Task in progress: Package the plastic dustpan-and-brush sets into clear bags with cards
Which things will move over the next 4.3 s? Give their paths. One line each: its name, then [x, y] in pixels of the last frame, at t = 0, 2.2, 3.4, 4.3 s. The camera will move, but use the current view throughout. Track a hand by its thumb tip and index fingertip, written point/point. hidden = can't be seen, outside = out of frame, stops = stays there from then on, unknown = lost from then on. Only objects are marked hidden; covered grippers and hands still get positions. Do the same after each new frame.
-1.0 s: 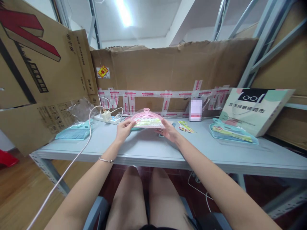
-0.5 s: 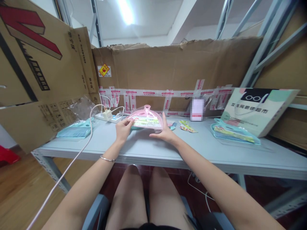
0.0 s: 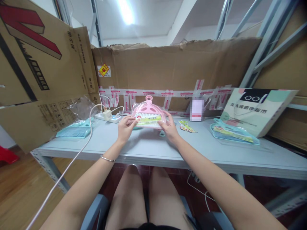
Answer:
bagged pink dustpan-and-brush set: [149, 115] [232, 130] stops
pink dustpan: hidden [136, 120] hidden [149, 118]
left hand: [137, 121]/[134, 119] [136, 122]/[138, 124] unknown
right hand: [159, 121]/[162, 113] [246, 135]/[255, 132] [262, 128]/[265, 126] [162, 109]/[157, 114]

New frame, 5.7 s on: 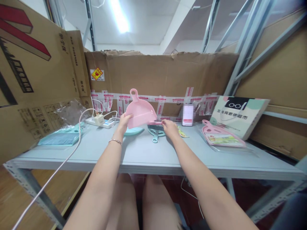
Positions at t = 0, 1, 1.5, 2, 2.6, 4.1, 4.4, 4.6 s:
pink dustpan: [140, 113] [145, 121] [148, 126] [150, 129] [149, 129] [146, 127] stops
pink brush with white bristles: [156, 123] [153, 124] [148, 126] [150, 128] [150, 127] [146, 125] stops
green and yellow printed card: [183, 134] [183, 134] [183, 134] [183, 134] [183, 134] [183, 134] [179, 131] [173, 121]
right hand: [163, 122]/[163, 120] [160, 119]/[159, 121] [157, 124]/[158, 122] [154, 122]/[155, 125] [150, 116]/[149, 120] [180, 126]/[182, 125] [182, 125]/[183, 124] [177, 116]/[176, 117]

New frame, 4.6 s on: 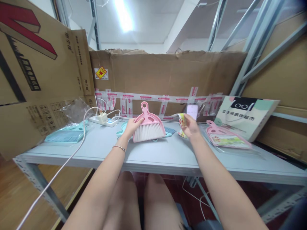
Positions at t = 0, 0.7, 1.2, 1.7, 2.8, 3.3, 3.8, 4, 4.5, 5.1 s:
pink dustpan: [148, 125] [144, 121] [145, 118] [146, 119] [151, 120] [149, 121] [148, 122] [147, 123] [152, 123] [144, 129]
pink brush with white bristles: [148, 123] [143, 119] [144, 115] [144, 115] [149, 117] [148, 117] [146, 118] [146, 119] [150, 119] [142, 126]
green and yellow printed card: [181, 119] [150, 122] [149, 121] [149, 123] [154, 123] [156, 117] [152, 119] [152, 120] [154, 119] [148, 126]
clear plastic bag: [76, 111] [76, 111] [76, 111] [76, 111] [76, 111] [75, 109] [75, 107] [78, 82] [122, 104] [123, 107]
left hand: [145, 119]/[143, 122] [139, 116]/[140, 119] [140, 115]/[140, 117] [142, 116]/[141, 117] [147, 121]/[144, 118] unknown
right hand: [181, 115]/[179, 116] [154, 123]/[153, 121] [143, 132]/[149, 118] [143, 137]/[147, 121] [153, 125]/[154, 123] [153, 124]/[154, 122] [152, 125]/[152, 122] [152, 125]/[152, 122] [156, 124]/[156, 122] [150, 129]/[149, 126]

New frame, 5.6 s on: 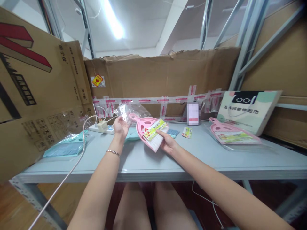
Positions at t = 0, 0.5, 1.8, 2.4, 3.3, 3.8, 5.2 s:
pink dustpan: [150, 131] [151, 131] [153, 124] [152, 126] [151, 124] [155, 124] [156, 124]
pink brush with white bristles: [147, 127] [149, 127] [152, 121] [151, 123] [149, 120] [154, 121] [154, 121]
green and yellow printed card: [154, 130] [156, 130] [156, 129] [154, 128] [153, 122] [158, 127] [161, 127]
clear plastic bag: [132, 112] [140, 117] [147, 119] [150, 122] [151, 118] [155, 122] [158, 122]
left hand: [122, 117]/[122, 118] [139, 118]/[140, 118] [149, 134]/[147, 123] [146, 132]/[146, 126] [145, 127]/[146, 123] [145, 122]/[146, 125] [145, 123]/[145, 128]
right hand: [155, 131]/[154, 128] [156, 131]/[155, 128] [165, 126]/[164, 125] [164, 126]/[163, 125] [158, 131]/[158, 128] [162, 127]/[161, 127] [157, 132]/[159, 129]

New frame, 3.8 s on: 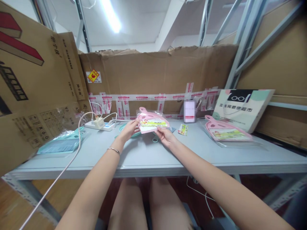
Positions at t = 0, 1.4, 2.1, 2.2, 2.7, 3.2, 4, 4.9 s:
left hand: [142, 119]/[142, 122] [142, 120]/[142, 125] [146, 124]/[146, 126] [147, 127]/[147, 126] [141, 125]/[141, 124] [143, 126]/[141, 116] stops
right hand: [159, 124]/[157, 124] [153, 129]/[155, 126] [153, 127]/[156, 130] [152, 128]/[157, 131] [172, 123]/[177, 116] [163, 129]/[163, 128] [165, 121]/[163, 125] [163, 125]/[163, 123]

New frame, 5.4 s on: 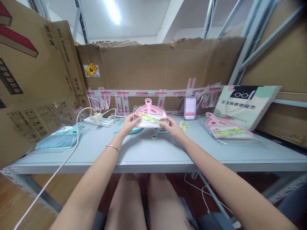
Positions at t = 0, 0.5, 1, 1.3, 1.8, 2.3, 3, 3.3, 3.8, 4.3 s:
pink dustpan: [150, 116] [153, 114] [151, 117] [151, 117] [211, 110] [227, 124] stops
pink brush with white bristles: [150, 112] [152, 110] [151, 113] [151, 113] [209, 106] [224, 121] [225, 124] stops
green and yellow printed card: [151, 119] [153, 119] [151, 123] [152, 123] [214, 114] [230, 129] [238, 136] stops
clear plastic bag: [150, 116] [152, 114] [151, 117] [151, 117] [211, 110] [227, 126] [229, 129] stops
teal dustpan: [134, 130] [134, 130] [134, 130] [134, 130] [134, 130] [134, 130] [128, 121] [126, 119] [146, 124] [149, 116]
left hand: [142, 118]/[140, 119] [143, 118]/[137, 114] [140, 125]/[138, 117] [141, 125]/[139, 117] [137, 115]/[136, 116] [134, 115]/[134, 116] unknown
right hand: [159, 125]/[161, 122] [164, 120]/[168, 112] [161, 124]/[163, 120] [162, 123]/[163, 120] [227, 113]/[228, 112] [243, 131]/[249, 127] [253, 125]/[264, 120] [254, 124]/[264, 119] [168, 110]/[166, 114] [157, 119]/[157, 121]

